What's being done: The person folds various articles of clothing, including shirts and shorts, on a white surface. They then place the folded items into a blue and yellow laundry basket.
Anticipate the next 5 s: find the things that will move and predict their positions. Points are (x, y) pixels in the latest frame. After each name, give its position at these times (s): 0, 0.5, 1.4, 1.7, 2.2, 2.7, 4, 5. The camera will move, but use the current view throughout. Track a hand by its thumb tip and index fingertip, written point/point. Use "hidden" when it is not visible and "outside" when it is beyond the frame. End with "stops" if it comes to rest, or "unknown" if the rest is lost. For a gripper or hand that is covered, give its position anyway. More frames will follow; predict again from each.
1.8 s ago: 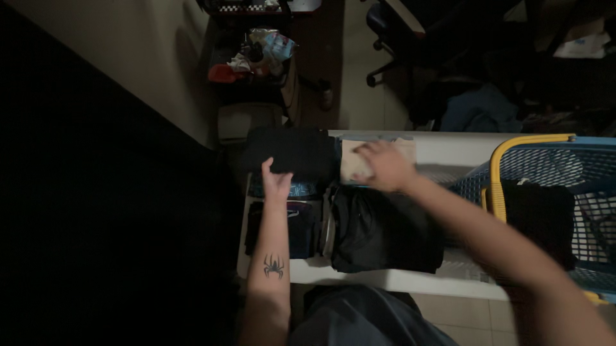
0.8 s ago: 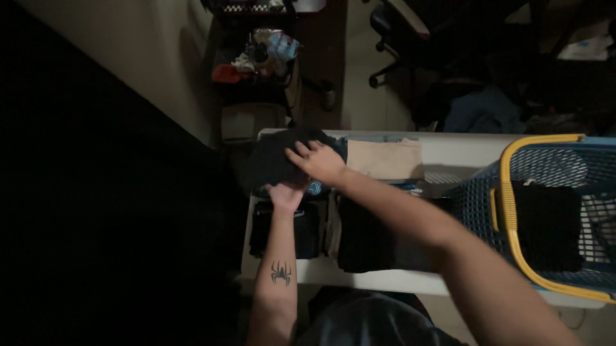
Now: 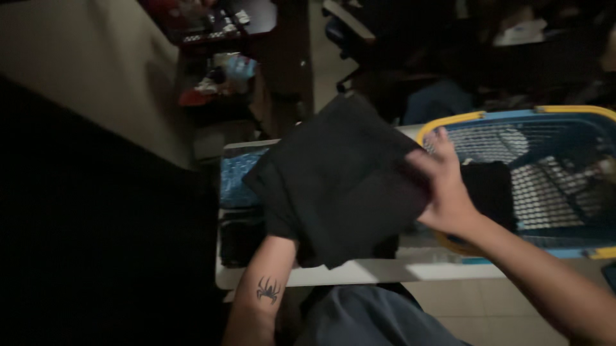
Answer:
folded black garment: (342, 181) (508, 181) (491, 188) (481, 189) (499, 187) stops
left hand: (284, 167)/(304, 149) (456, 149)/(482, 135) (435, 164)/(439, 141) (428, 151)/(425, 152) (470, 117)/(453, 108) (461, 116)/(443, 121) (476, 232)/(523, 220) (508, 160)/(511, 137)
right hand: (398, 202)/(417, 153) outside/(549, 169) (516, 197)/(516, 174) (515, 195)/(515, 180) (455, 219)/(438, 179) (458, 218)/(440, 186) (574, 107)/(574, 106) (559, 99)/(566, 92)

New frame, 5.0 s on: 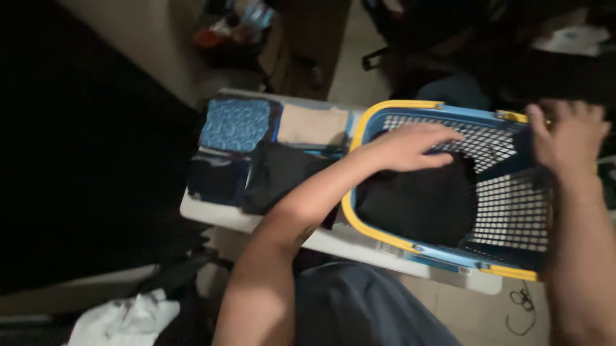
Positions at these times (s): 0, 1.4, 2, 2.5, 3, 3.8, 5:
blue patterned shorts: (236, 125) (238, 126) (240, 124) (217, 85) (320, 115) (486, 189) (431, 190)
left hand: (446, 161)/(459, 139) (239, 136)/(235, 135) (231, 132)/(240, 135) (204, 95)/(218, 84) (290, 130)/(308, 112) (422, 192)/(446, 165) (418, 145)/(423, 102)
right hand: (534, 118)/(547, 113) (341, 138)/(345, 132) (343, 136)/(350, 131) (338, 131)/(341, 128) (354, 136)/(343, 138) (510, 190)/(505, 173) (394, 220)/(382, 187)

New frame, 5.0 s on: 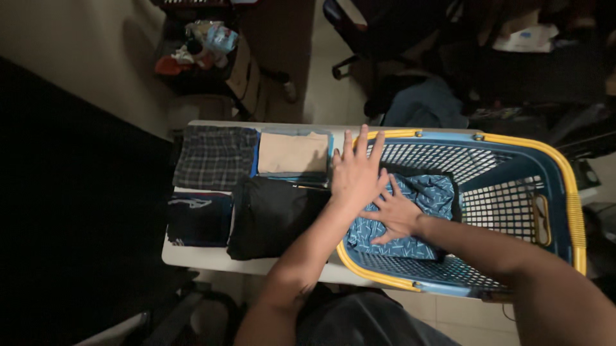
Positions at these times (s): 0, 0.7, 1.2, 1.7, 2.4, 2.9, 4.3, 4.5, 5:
dark gray plaid shorts: (216, 158) (216, 158) (216, 158) (220, 160) (213, 146) (252, 129) (430, 213) stops
left hand: (384, 173)/(380, 131) (321, 152)/(319, 132) (212, 169)/(211, 163) (216, 176)/(212, 183) (203, 149)/(208, 147) (247, 153)/(251, 147) (416, 200)/(425, 186) (388, 239)/(391, 226) (394, 258)/(396, 254)
right hand: (374, 245)/(357, 212) (364, 177)/(364, 171) (277, 148)/(279, 148) (290, 163)/(291, 158) (292, 165)/(296, 158) (322, 122)/(269, 129) (461, 229)/(468, 222) (465, 241)/(474, 221) (422, 229)/(402, 198)

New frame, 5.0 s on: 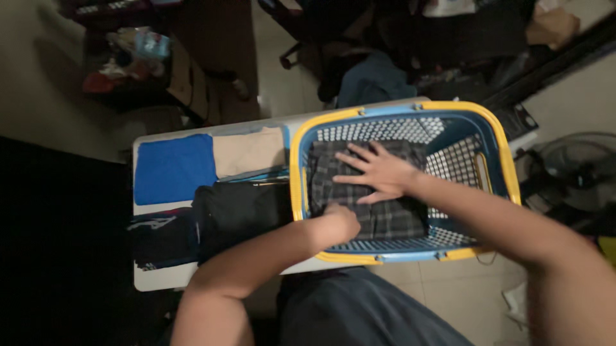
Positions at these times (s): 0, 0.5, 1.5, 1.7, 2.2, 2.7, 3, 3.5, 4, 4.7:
bright blue shorts: (174, 169) (174, 169) (174, 169) (174, 169) (171, 173) (166, 169) (154, 161) (163, 127) (360, 159) (397, 188)
left hand: (344, 236)/(347, 231) (343, 249)/(341, 240) (241, 165)/(248, 159) (161, 161)/(163, 152) (170, 187)/(170, 194) (160, 175)/(174, 177) (149, 160)/(152, 155) (175, 125)/(176, 118) (356, 185)/(351, 146) (358, 234)/(360, 219)
right hand: (359, 203)/(336, 177) (340, 209)/(315, 178) (268, 148)/(269, 145) (241, 138)/(244, 136) (253, 179)/(253, 168) (243, 180)/(245, 170) (239, 179)/(240, 170) (223, 192)/(216, 187) (476, 160)/(415, 137) (422, 183)/(440, 147)

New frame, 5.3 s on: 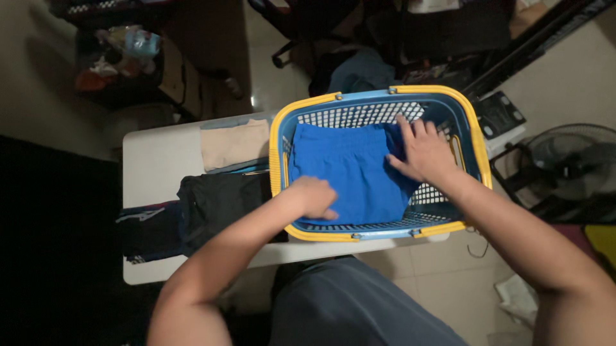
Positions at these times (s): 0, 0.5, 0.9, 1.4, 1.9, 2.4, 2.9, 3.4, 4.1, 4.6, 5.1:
bright blue shorts: (350, 173) (345, 178) (340, 176) (356, 158) stops
black underwear with gray waistband: (150, 232) (150, 232) (150, 232) (150, 232) (150, 232) (170, 221) (175, 222) (149, 195) (253, 196) (239, 192) (200, 180)
stack of folded navy underwear: (173, 231) (173, 231) (173, 231) (173, 231) (173, 231) (194, 220) (196, 223) (160, 212) (246, 230) (222, 230) (170, 230)
left hand: (328, 219)/(321, 205) (311, 194)/(310, 191) (319, 204)/(318, 201) (286, 184)/(288, 177) (176, 191)/(180, 184) (164, 233)/(151, 262) (165, 232)/(146, 245) (120, 204)/(118, 197) (225, 191)/(226, 176) (226, 188)/(225, 174) (178, 185)/(190, 178)
right hand: (392, 161)/(402, 120) (370, 177)/(369, 134) (350, 177)/(349, 158) (310, 151)/(309, 143) (243, 133)/(243, 133) (259, 151)/(259, 141) (269, 167)/(268, 153) (257, 164)/(257, 153) (250, 127)/(251, 120) (226, 227)/(216, 203) (196, 219)/(181, 191)

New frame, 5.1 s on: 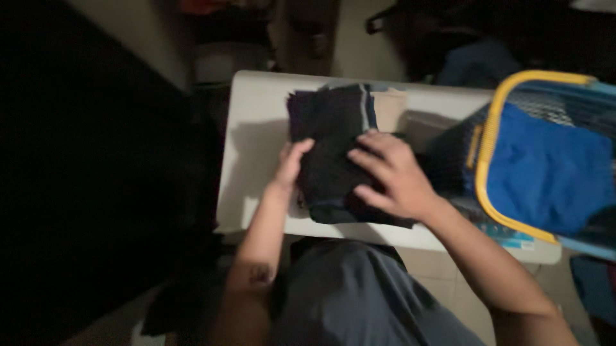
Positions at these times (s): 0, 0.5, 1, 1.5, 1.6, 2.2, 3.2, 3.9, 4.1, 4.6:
black underwear with gray waistband: (334, 144) (270, 168) (264, 165) (264, 159) (267, 161) (439, 181) (533, 205) (522, 192) (533, 191) (525, 186)
stack of folded navy underwear: (339, 194) (281, 196) (279, 172) stops
left hand: (308, 144)/(315, 139) (261, 176)/(247, 176) (266, 176)/(256, 181) (260, 151)/(250, 149) (275, 149)/(265, 142) (470, 164)/(471, 134) (526, 202)/(524, 162) (538, 204)/(526, 189) (547, 190)/(531, 184) (547, 190)/(528, 185)
right hand: (361, 189)/(358, 155) (350, 150)/(345, 141) (336, 154)/(333, 147) (339, 160)/(337, 152) (336, 168)/(336, 148) (419, 192)/(413, 165) outside outside outside outside

